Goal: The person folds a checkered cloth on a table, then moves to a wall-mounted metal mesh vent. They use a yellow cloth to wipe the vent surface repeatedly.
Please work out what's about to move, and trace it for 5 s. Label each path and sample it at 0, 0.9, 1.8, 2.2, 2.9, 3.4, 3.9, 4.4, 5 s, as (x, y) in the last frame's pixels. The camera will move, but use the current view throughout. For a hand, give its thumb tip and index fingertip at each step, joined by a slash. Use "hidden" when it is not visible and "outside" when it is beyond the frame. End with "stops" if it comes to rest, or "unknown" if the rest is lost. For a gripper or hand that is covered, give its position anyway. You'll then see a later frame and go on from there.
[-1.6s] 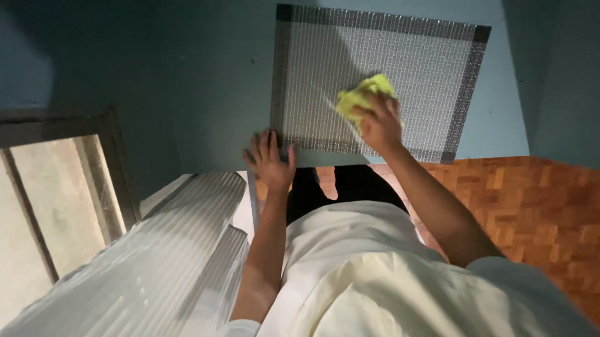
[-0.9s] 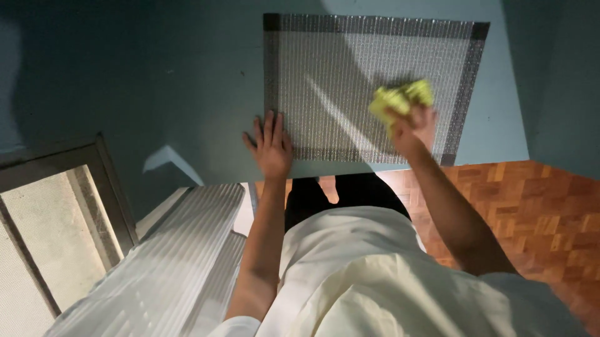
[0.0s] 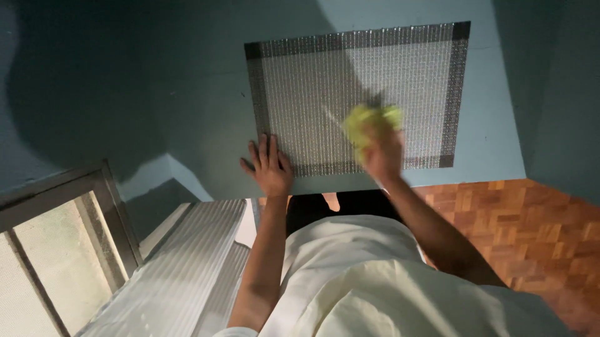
yellow cleaning cloth: (373, 126) (401, 121) (349, 102) (426, 60) (412, 59) (387, 111) (351, 146) (362, 116) (384, 65)
right hand: (373, 134)/(380, 119) (387, 121)/(400, 103) (348, 117)/(337, 104) (411, 73)/(422, 42) (397, 63)/(398, 37) (375, 119)/(370, 107) (342, 157)/(329, 150) (354, 136)/(355, 112) (381, 86)/(378, 63)

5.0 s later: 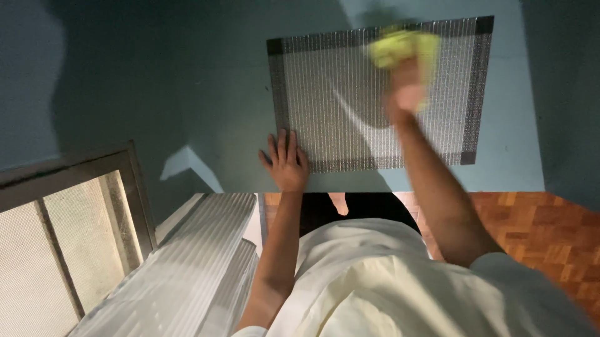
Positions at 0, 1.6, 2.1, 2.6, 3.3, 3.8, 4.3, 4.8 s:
yellow cleaning cloth: (406, 56) (419, 94) (363, 150) (448, 99) (469, 69) (412, 119) (331, 130) (431, 151)
gray woven placemat with dark border: (380, 99) (380, 99) (380, 99) (380, 99) (380, 99) (377, 99) (391, 119) (405, 103)
left hand: (298, 148)/(292, 131) (297, 147)/(294, 130) (298, 145)/(295, 128) (298, 145)/(295, 128) (299, 146)/(286, 130) (295, 133)/(271, 121) (324, 155)/(321, 148) (388, 250)/(392, 221)
right hand: (402, 78)/(399, 55) (404, 99)/(398, 87) (367, 153)/(360, 139) (447, 121)/(454, 93) (464, 80)/(465, 50) (399, 126)/(402, 101) (329, 131)/(338, 112) (434, 115)/(431, 104)

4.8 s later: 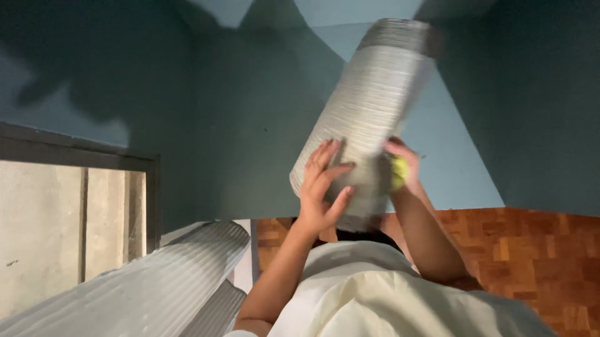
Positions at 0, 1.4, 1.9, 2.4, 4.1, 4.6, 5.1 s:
yellow cleaning cloth: (398, 172) (395, 141) (348, 138) (329, 130) (318, 94) (338, 100) (328, 136)
gray woven placemat with dark border: (366, 122) (353, 141) stops
left hand: (354, 188)/(354, 166) (308, 182)/(296, 168) (307, 163)/(299, 146) (308, 170)/(301, 153) (303, 174)/(297, 156) stops
right hand: (395, 143)/(392, 137) (382, 143)/(375, 134) (336, 156)/(331, 139) (329, 142)/(321, 129) (302, 110)/(298, 92) (339, 105)/(329, 101) (320, 152)/(319, 144)

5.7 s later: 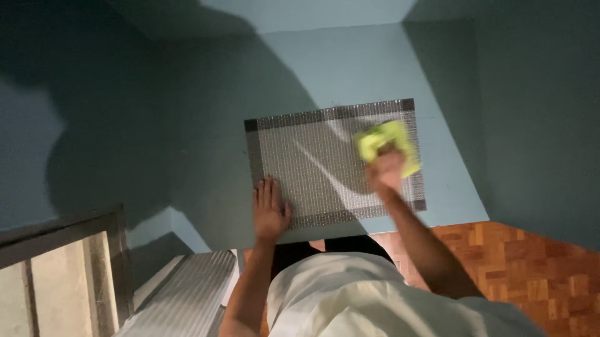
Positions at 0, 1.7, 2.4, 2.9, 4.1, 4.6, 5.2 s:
yellow cleaning cloth: (388, 148) (313, 150) (280, 159) (284, 127) (391, 174) (337, 196) (331, 164)
gray woven placemat with dark border: (336, 164) (336, 164) (336, 164) (336, 164) (342, 158) (315, 166) (307, 163)
left hand: (287, 202)/(276, 182) (285, 202)/(278, 182) (285, 204)/(271, 186) (286, 206)/(272, 190) (302, 156)/(294, 134) (300, 197)/(287, 178) (289, 193)/(280, 185)
right hand: (363, 165)/(372, 148) (314, 153)/(312, 137) (282, 160)/(272, 150) (275, 136)/(268, 120) (381, 187)/(381, 168) (334, 208)/(332, 193) (322, 173)/(323, 155)

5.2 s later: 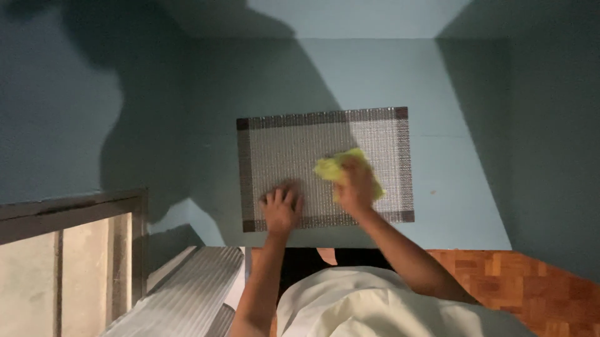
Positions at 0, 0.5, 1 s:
yellow cleaning cloth: (349, 172) (387, 130) (345, 131)
right hand: (339, 181)/(342, 162) (373, 119)/(387, 108) (338, 119)/(344, 108)

